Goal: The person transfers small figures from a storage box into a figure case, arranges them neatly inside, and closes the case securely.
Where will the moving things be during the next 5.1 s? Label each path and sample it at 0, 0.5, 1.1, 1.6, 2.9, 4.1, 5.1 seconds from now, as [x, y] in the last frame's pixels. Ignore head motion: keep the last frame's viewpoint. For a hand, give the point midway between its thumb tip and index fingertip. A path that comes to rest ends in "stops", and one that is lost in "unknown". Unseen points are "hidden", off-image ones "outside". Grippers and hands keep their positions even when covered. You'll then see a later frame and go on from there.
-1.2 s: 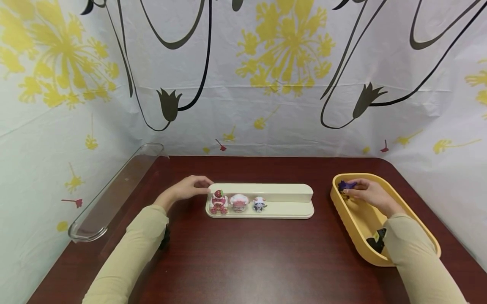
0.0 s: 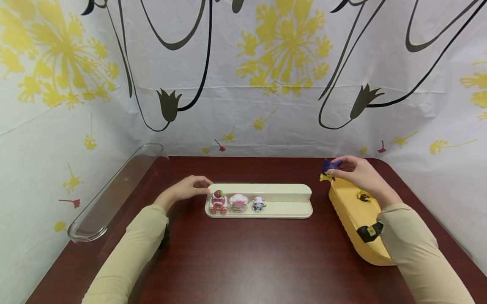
purple and yellow figure: [330, 170] [304, 179] [286, 196] [279, 201] stops
right hand: [334, 168] [310, 179] [291, 195] [284, 200] [283, 200] [301, 178] [380, 176]

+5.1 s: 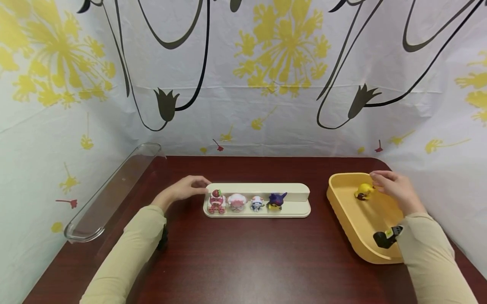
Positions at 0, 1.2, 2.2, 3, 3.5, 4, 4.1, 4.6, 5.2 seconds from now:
yellow and black figure: [364, 192] [363, 194] [360, 196] [360, 185] [347, 169] [323, 167] [318, 170] [303, 184] [297, 197]
right hand: [377, 175] [371, 186] [364, 191] [366, 180] [352, 165] [327, 164] [323, 166] [306, 180] [300, 194]

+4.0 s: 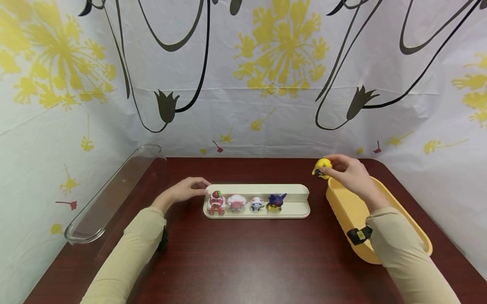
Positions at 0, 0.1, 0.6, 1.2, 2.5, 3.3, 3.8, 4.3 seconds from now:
yellow and black figure: [322, 168] [317, 170] [302, 185] [297, 198] [295, 203] stops
right hand: [326, 165] [322, 167] [305, 180] [299, 194] [298, 201] [304, 200] [312, 205] [313, 210]

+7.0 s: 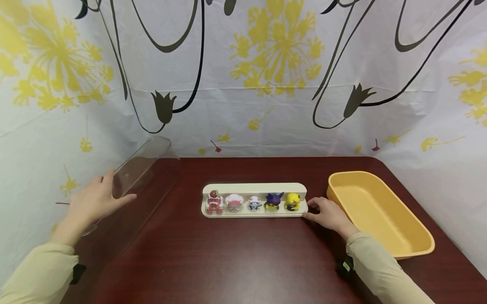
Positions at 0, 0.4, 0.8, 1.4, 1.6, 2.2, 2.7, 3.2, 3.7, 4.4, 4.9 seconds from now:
clear plastic case cover: [126, 194] [143, 181] [176, 155] [226, 150] [239, 151] [255, 162] [259, 167] [259, 171] [257, 176] [256, 181] [256, 186]
left hand: [130, 182] [139, 169] [163, 151] [215, 140] [228, 139] [248, 146] [254, 150] [254, 155] [255, 159] [253, 166] [252, 172]

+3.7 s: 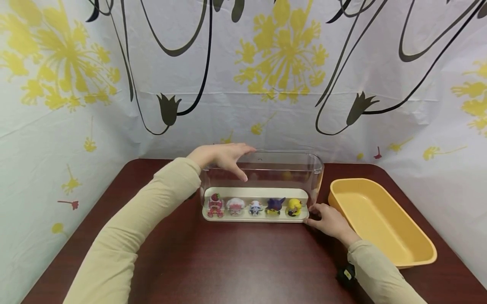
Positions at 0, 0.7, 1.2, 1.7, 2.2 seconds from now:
clear plastic case cover: [259, 180] [258, 185] [258, 190] stops
left hand: [257, 164] [256, 170] [255, 176] [255, 179] [256, 181]

